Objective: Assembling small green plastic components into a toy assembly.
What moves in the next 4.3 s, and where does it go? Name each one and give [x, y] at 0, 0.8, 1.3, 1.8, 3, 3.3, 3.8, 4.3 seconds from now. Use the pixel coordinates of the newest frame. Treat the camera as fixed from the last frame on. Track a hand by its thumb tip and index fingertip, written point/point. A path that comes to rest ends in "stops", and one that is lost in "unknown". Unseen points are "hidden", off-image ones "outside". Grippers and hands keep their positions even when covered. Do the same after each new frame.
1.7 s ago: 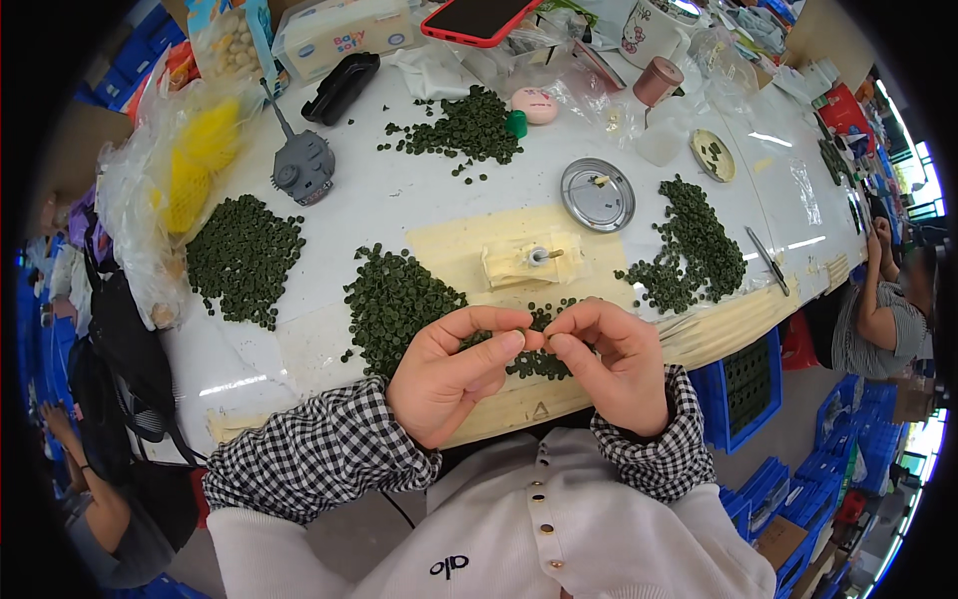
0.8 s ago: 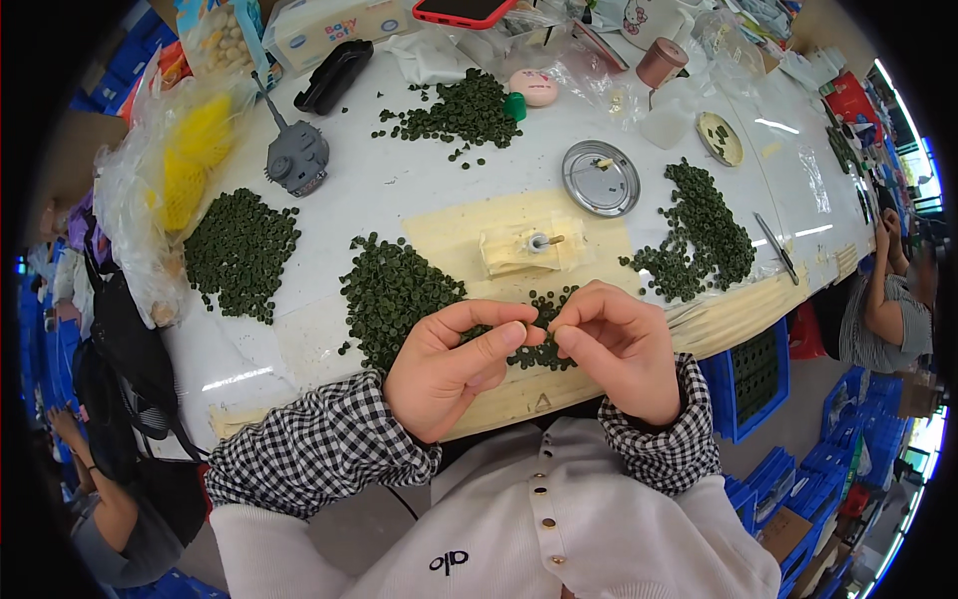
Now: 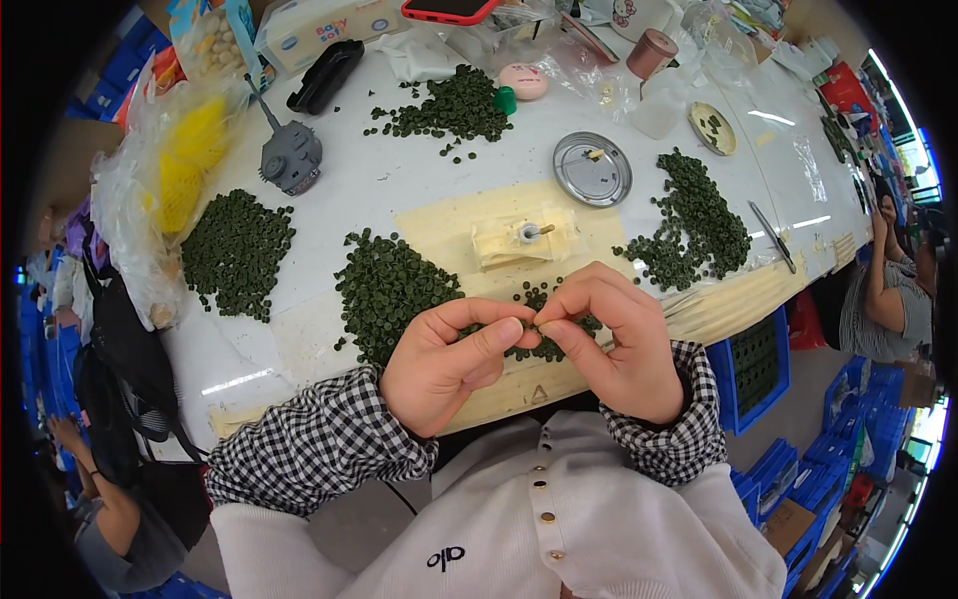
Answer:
left hand: [502, 326]/[527, 316] [510, 322]/[532, 344] [515, 327]/[530, 350] [520, 338]/[529, 356] [517, 335]/[527, 359] [507, 321]/[521, 346] [507, 318]/[526, 339] [503, 318]/[520, 328]
right hand: [555, 325]/[555, 316] [547, 339]/[548, 327] [547, 340]/[551, 330] [549, 343]/[551, 332] [543, 346]/[550, 343] [542, 333]/[545, 323] [538, 335]/[540, 319] [540, 336]/[537, 317]

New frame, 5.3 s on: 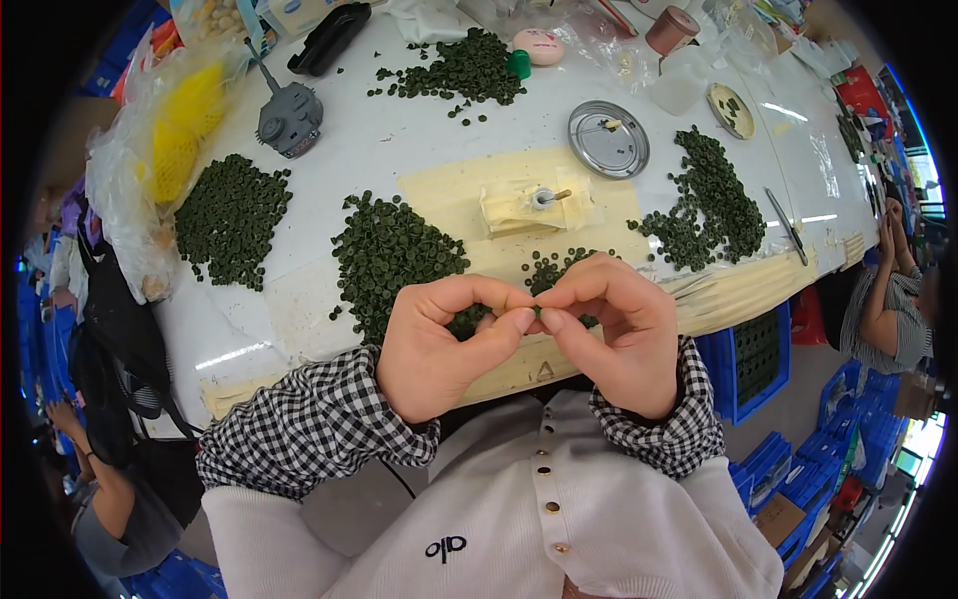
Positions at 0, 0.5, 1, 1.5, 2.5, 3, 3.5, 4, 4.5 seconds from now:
silver metal tweezers: [684, 286] [684, 286] [684, 286] [668, 296] [635, 318] [810, 257] [783, 237] [784, 216] [787, 230]
small green plastic wheel: [536, 311] [418, 226] hidden hidden hidden hidden hidden hidden hidden
handful of green plastic parts: [465, 320] [342, 239] [273, 252] [369, 345] [466, 354] [475, 364] [486, 364] [481, 363] [491, 349]
left hand: [523, 318]/[529, 311] [406, 238]/[404, 242] [257, 204]/[270, 184] [362, 284]/[381, 288] [457, 302]/[490, 291] [470, 309]/[505, 305] [482, 314]/[512, 315] [482, 314]/[514, 293] [485, 321]/[508, 305]
right hand: [555, 318]/[548, 300] [581, 312]/[577, 297] [598, 312]/[600, 301] [646, 273]/[652, 262] [652, 317]/[656, 304] [874, 286]/[819, 231] [789, 250]/[782, 223] [798, 251]/[793, 227] [623, 290]/[627, 280]

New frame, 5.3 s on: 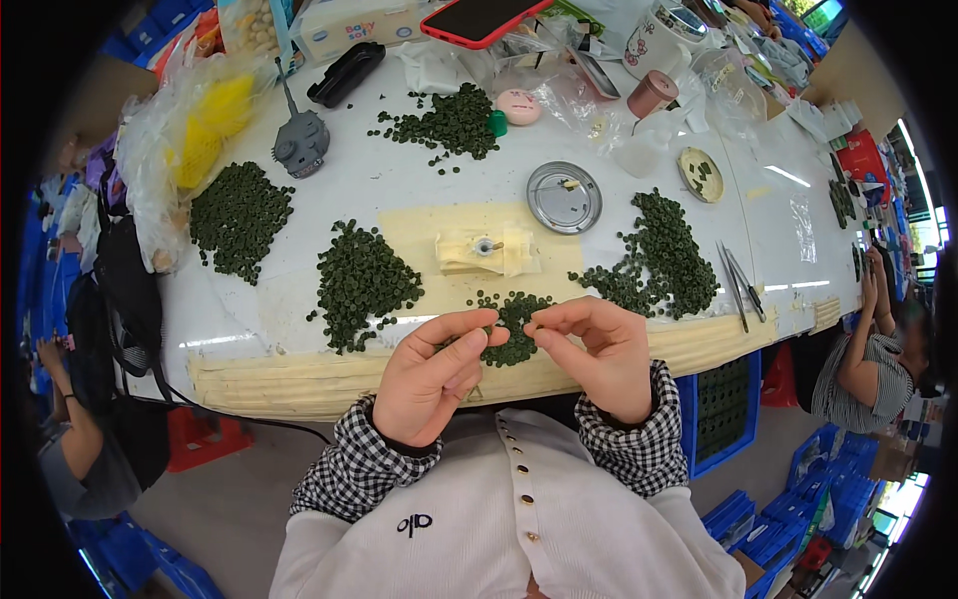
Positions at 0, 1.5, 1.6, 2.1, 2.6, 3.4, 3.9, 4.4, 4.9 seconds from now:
small green plastic wheel: [530, 328] [505, 352] [500, 350] [504, 356] [505, 354] [505, 353] [503, 357] hidden hidden
handful of green plastic parts: [445, 347] [450, 360] [448, 358] [447, 365] [449, 362] [449, 362] [447, 368] [371, 341] [401, 358]
left hand: [472, 336]/[488, 315] [491, 357]/[500, 339] [487, 354]/[494, 339] [489, 359]/[501, 358] [493, 364]/[502, 355] [493, 362]/[501, 353] [491, 366]/[495, 361] [363, 301]/[381, 298] [386, 311]/[417, 308]
right hand: [542, 337]/[537, 319] [514, 360]/[524, 343] [510, 356]/[515, 341] [519, 360]/[521, 348] [520, 358]/[516, 346] [518, 356]/[513, 347] [517, 360]/[512, 348] [527, 348]/[525, 337] [504, 342]/[508, 333]

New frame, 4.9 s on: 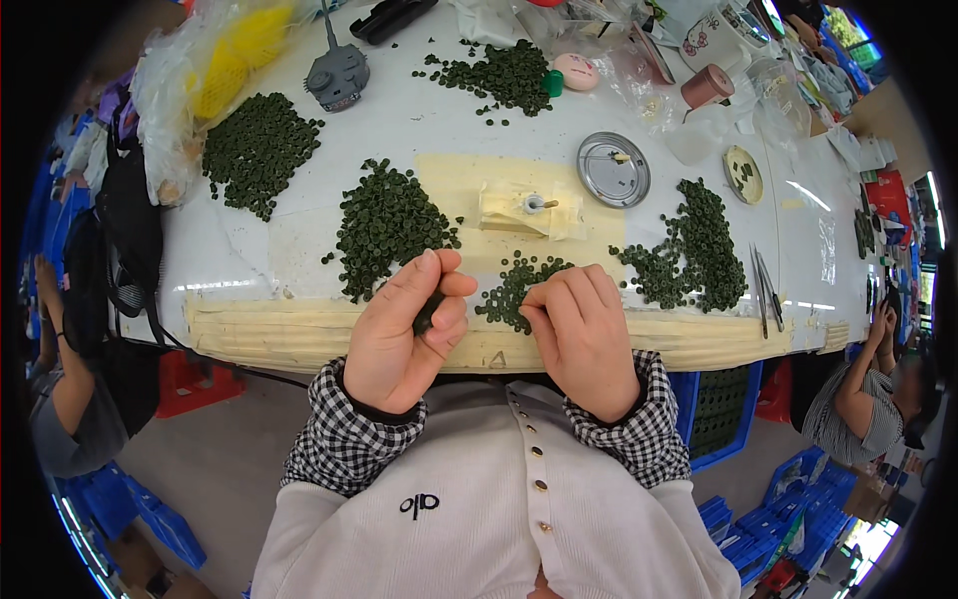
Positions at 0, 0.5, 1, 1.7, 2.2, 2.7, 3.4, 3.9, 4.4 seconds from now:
small green plastic wheel: [521, 310] [555, 290] [553, 293] [549, 294] [542, 298] [544, 305] [535, 301] [542, 300] [554, 288]
handful of green plastic parts: [427, 313] [436, 329] hidden hidden [465, 307] [464, 311] hidden hidden hidden
left hand: [416, 259]/[452, 259] [446, 278]/[476, 265] [469, 284]/[498, 279] [494, 295]/[514, 279] [506, 298]/[518, 284] [502, 300]/[518, 283] [490, 286]/[509, 270] stops
right hand: [535, 309]/[542, 300] [571, 301]/[572, 286] [566, 297]/[563, 285] [563, 300]/[556, 285] [560, 305]/[552, 287] [556, 313]/[552, 296] [543, 315]/[536, 279] [550, 308]/[550, 285] [564, 298]/[551, 268]

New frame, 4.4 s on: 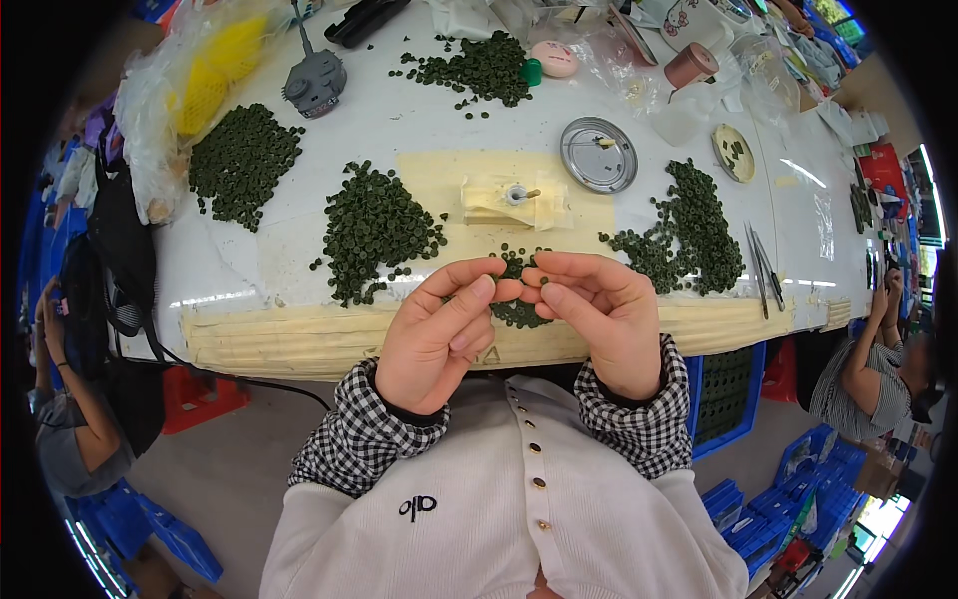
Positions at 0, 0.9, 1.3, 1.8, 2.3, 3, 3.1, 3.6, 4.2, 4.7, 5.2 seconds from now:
small green plastic wheel: [543, 280] [521, 290] [515, 293] [507, 281] [523, 298] [529, 313] [529, 313] [528, 315] hidden hidden hidden
small green plastic wheel: hidden hidden hidden hidden hidden hidden hidden hidden hidden [495, 312] [538, 278]
handful of green plastic parts: hidden hidden hidden hidden hidden [464, 322] [463, 323] [466, 327] [380, 287] [406, 308] [422, 315]
left hand: [476, 284]/[498, 266] [485, 292]/[504, 292] [495, 287]/[506, 304] [486, 275]/[495, 290] [503, 288]/[514, 307] [511, 313]/[528, 315] [510, 315]/[527, 318] [514, 323]/[525, 317] [376, 250]/[394, 241] [395, 257]/[421, 246] [420, 267]/[454, 246]
right hand: [555, 290]/[539, 260] [547, 299]/[551, 278] [537, 303]/[538, 281] [537, 308]/[526, 279] [540, 310]/[539, 285] [546, 319]/[554, 306] [548, 319]/[553, 305] [543, 318]/[540, 306] [568, 293]/[568, 279] [511, 319]/[518, 307] [547, 285]/[550, 274]

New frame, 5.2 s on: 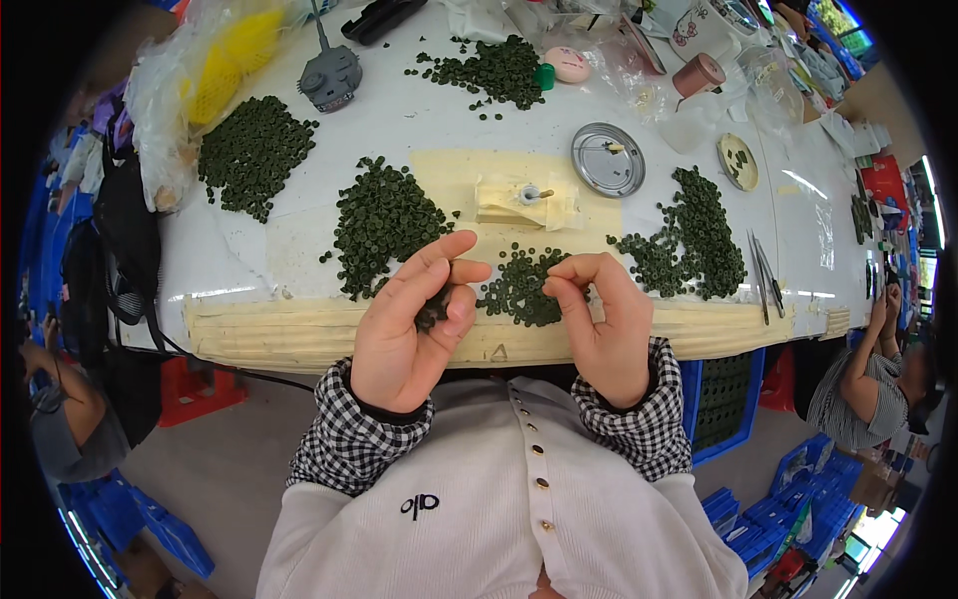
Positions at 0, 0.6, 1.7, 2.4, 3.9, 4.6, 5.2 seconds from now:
small green plastic wheel: [548, 277] [539, 281] [532, 286] [511, 293] [522, 309] [525, 314] hidden
handful of green plastic parts: [433, 310] [461, 318] hidden hidden [465, 318] [463, 324] [391, 285]
left hand: [432, 262]/[466, 242] [470, 271]/[501, 260] [492, 290]/[512, 272] [489, 288]/[509, 276] [507, 312]/[521, 307] [512, 320]/[519, 311] [381, 248]/[401, 244]
right hand: [556, 284]/[559, 274] [557, 292]/[552, 275] [552, 300]/[551, 284] [529, 308]/[531, 286] [542, 315]/[539, 295] [540, 318]/[533, 298] [560, 300]/[566, 292]

